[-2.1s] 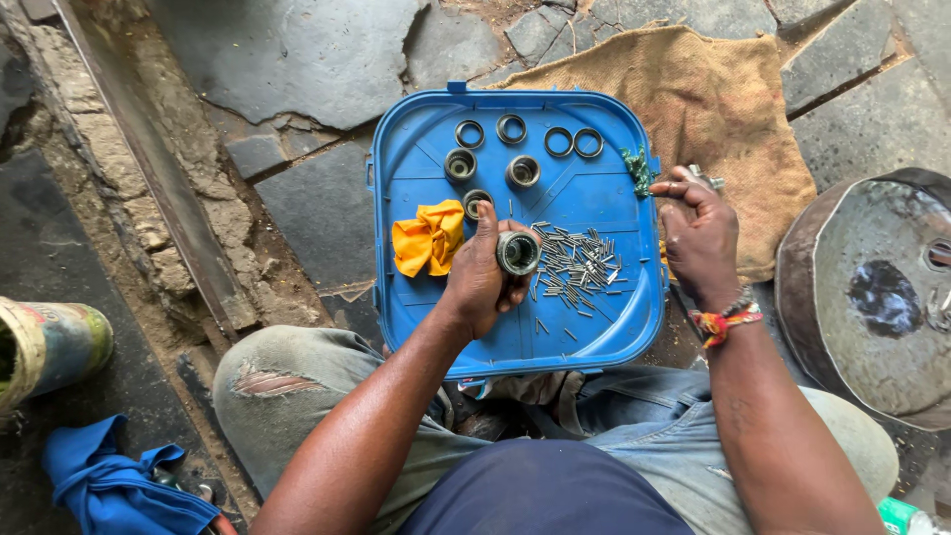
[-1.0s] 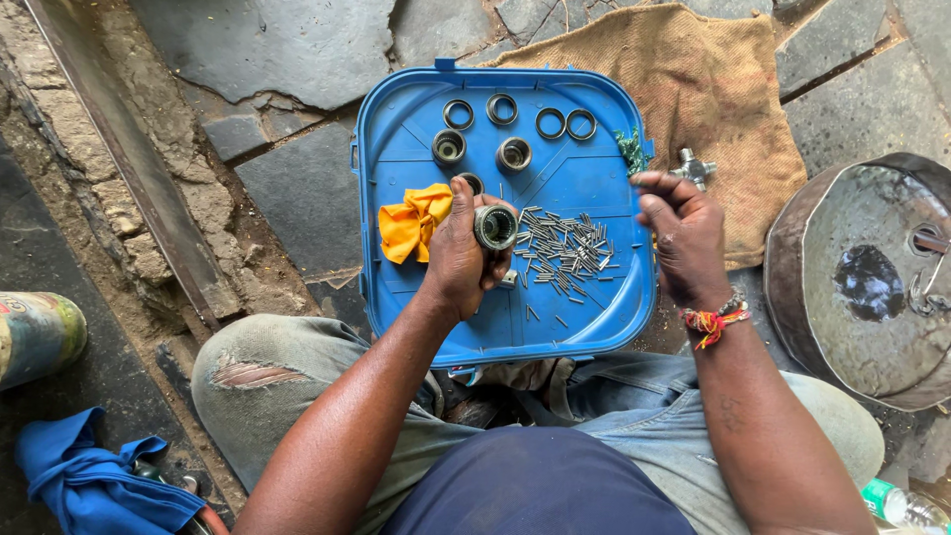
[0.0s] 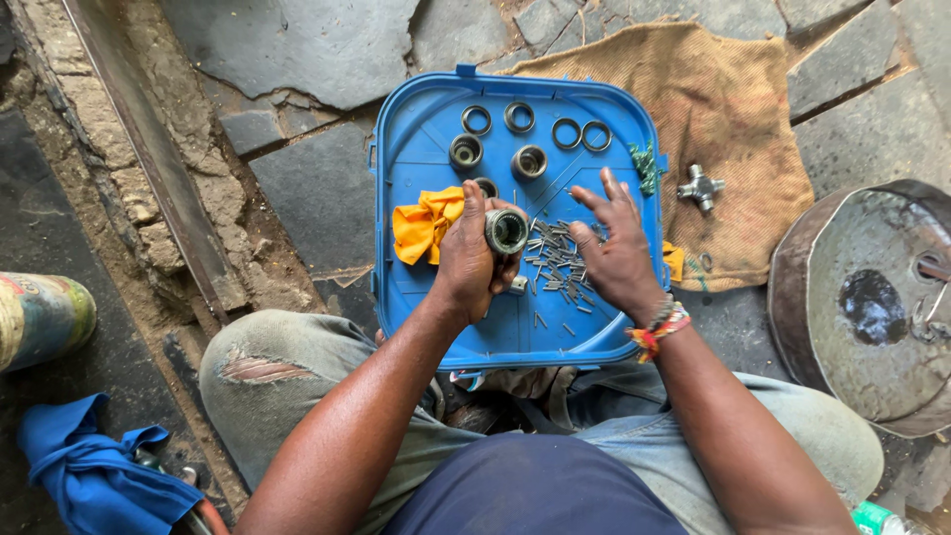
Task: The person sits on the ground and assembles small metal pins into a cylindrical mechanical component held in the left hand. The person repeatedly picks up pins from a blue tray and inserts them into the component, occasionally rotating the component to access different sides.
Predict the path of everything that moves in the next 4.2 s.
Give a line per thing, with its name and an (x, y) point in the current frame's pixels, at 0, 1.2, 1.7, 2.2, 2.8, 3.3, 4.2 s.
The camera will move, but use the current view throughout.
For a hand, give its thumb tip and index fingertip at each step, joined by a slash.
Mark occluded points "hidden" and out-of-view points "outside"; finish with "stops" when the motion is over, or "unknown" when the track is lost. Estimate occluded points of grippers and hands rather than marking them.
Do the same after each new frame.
cylindrical metal bearing cup: (505, 230) (523, 242) (524, 239) (528, 236) (540, 250) (539, 252) (543, 264)
small steel needle pin: hidden (584, 226) (586, 225) (550, 246) hidden hidden hidden
left hand: (462, 183)/(516, 223) (494, 196)/(534, 231) (494, 195)/(532, 227) (509, 204)/(531, 218) (534, 222)/(542, 231) (534, 222)/(542, 235) (549, 238)/(553, 252)
right hand: (574, 226)/(573, 193) (604, 222)/(585, 216) (597, 234)/(582, 218) (569, 246)/(554, 240) (553, 254)/(557, 253) (548, 256)/(549, 260) (538, 264)/(570, 267)

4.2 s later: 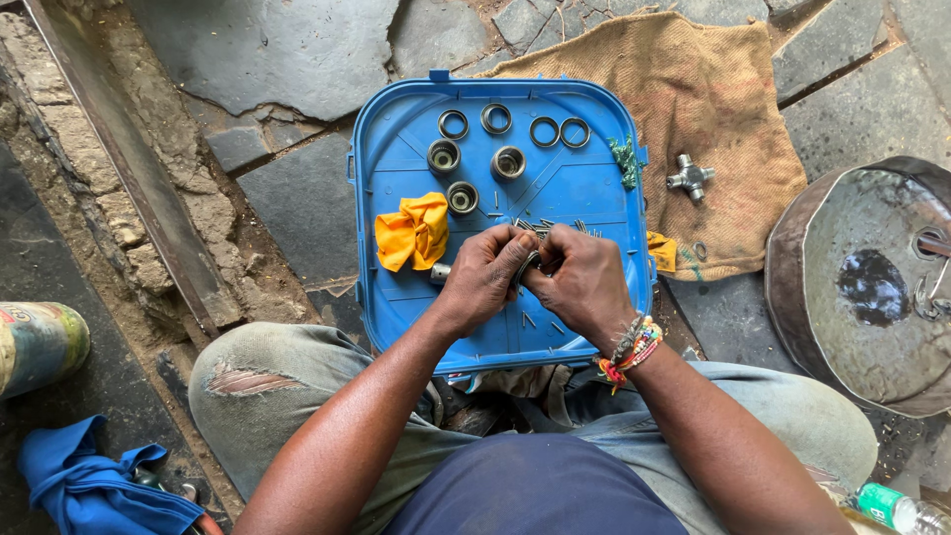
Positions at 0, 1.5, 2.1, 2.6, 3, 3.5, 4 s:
cylindrical metal bearing cup: (526, 263) (522, 243) (523, 246) (516, 236) stops
left hand: (530, 237)/(537, 251) (506, 222)/(525, 214) (507, 222)/(530, 218) (496, 211)/(522, 206) (495, 213)/(521, 207) (502, 217)/(524, 212) (502, 217)/(522, 211)
right hand: (521, 264)/(552, 264) (539, 251)/(538, 243) (538, 265)/(525, 251) (535, 266)/(529, 248) (534, 265)/(529, 242) (535, 271)/(525, 248) (533, 273)/(521, 245)

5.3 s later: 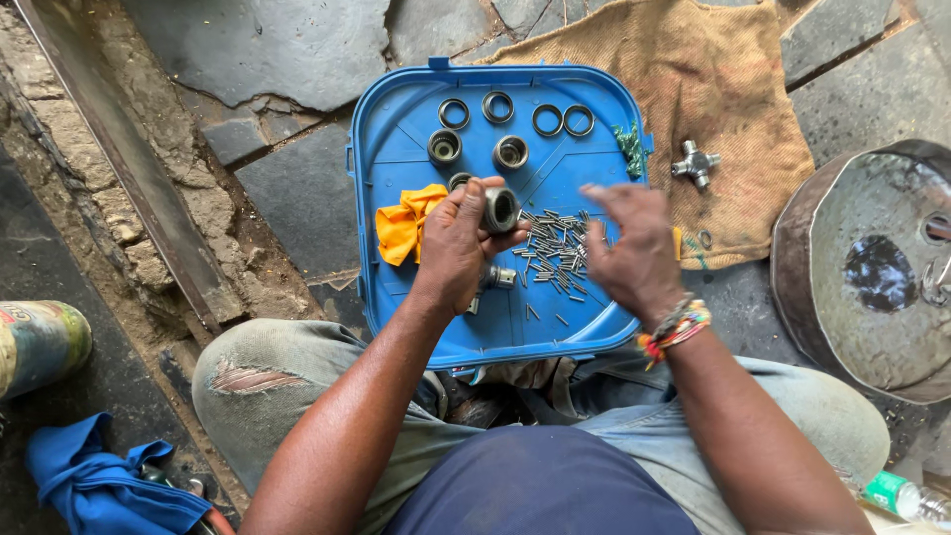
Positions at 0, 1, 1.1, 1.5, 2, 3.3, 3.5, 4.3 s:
cylindrical metal bearing cup: (499, 210) (493, 212) (492, 212) (492, 212) (494, 218) (522, 237) (527, 240) (515, 230)
left hand: (470, 185)/(499, 186) (463, 180)/(496, 189) (465, 180)/(496, 190) (465, 179)/(497, 189) (467, 184)/(499, 195) (514, 219)/(526, 213) (518, 225)/(531, 217) (502, 208)/(518, 205)
right hand: (596, 221)/(588, 190) (602, 210)/(644, 156) (591, 225)/(622, 168) (562, 266)/(586, 210) (619, 213)/(614, 194) (532, 248)/(536, 257) (535, 246)/(542, 261) (568, 230)/(580, 199)

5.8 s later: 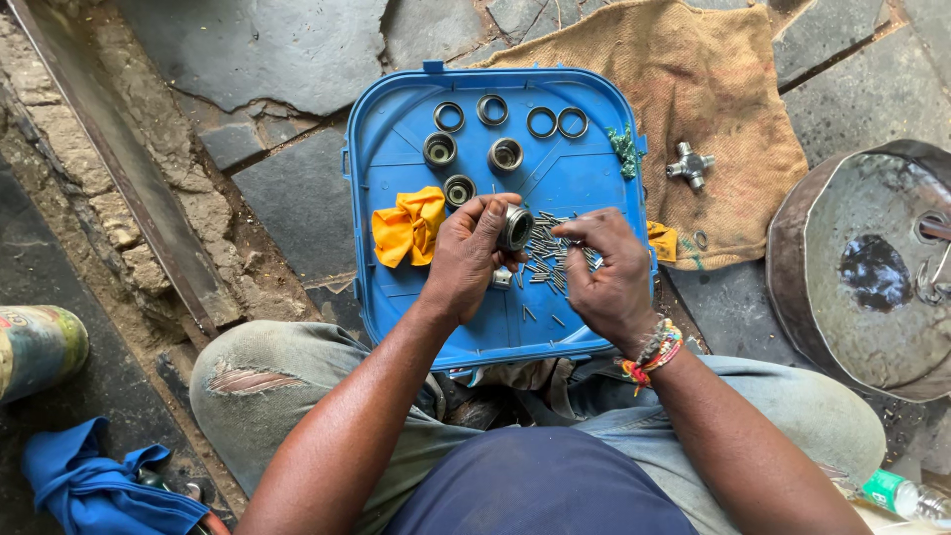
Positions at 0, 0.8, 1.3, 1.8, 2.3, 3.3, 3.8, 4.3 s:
cylindrical metal bearing cup: (514, 227) (519, 234) (524, 231) (503, 252) (492, 237) (501, 237) (517, 253) (524, 265)
left hand: (497, 205)/(518, 205) (516, 226)/(523, 210) (525, 231)/(529, 213) (489, 207)/(514, 248) (473, 193)/(496, 241) (481, 190)/(503, 247) (485, 206)/(525, 244) (504, 214)/(528, 259)
right hand: (575, 247)/(558, 232) (536, 275)/(512, 252) (559, 273)/(518, 235) (573, 282)/(548, 245) (638, 226)/(657, 166) (655, 215)/(633, 193) (580, 322)/(533, 274) (547, 333)/(524, 278)

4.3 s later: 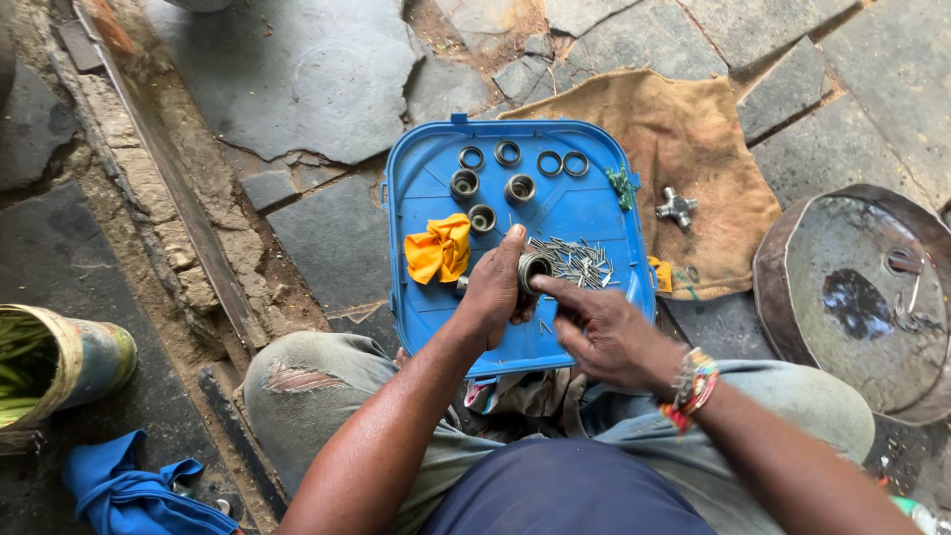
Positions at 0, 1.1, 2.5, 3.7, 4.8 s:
cylindrical metal bearing cup: (533, 270) (507, 251) (544, 274) (549, 277) (575, 288)
left hand: (514, 227)/(537, 266) (482, 211)/(505, 252) (531, 227)/(546, 275) (533, 236)/(554, 274) (578, 292)/(584, 262)
right hand: (559, 325)/(535, 276) (630, 222)/(606, 200) (589, 310)/(559, 273) (603, 313)/(567, 276) (646, 326)/(590, 305)

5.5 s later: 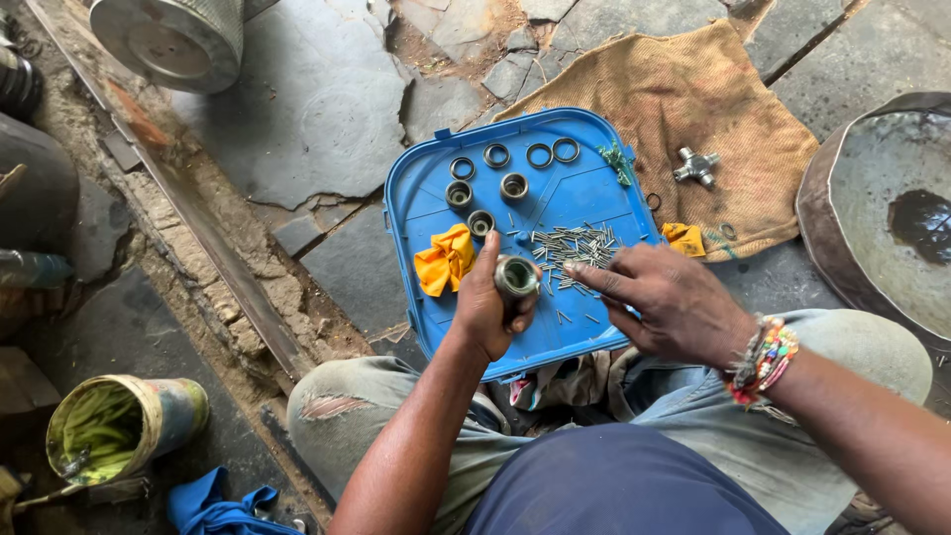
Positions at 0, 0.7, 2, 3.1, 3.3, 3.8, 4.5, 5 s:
left hand: (488, 231)/(535, 275) (477, 230)/(532, 270) (503, 266)/(535, 257) (484, 239)/(525, 267) (477, 238)/(521, 252) (485, 230)/(527, 265) (462, 229)/(516, 254) (464, 229)/(515, 259)
right hand: (609, 309)/(568, 268) (575, 328)/(544, 275) (593, 298)/(521, 276) (532, 334)/(507, 290) (544, 316)/(503, 284) (560, 327)/(531, 282) (533, 329)/(515, 262) (515, 339)/(495, 263)

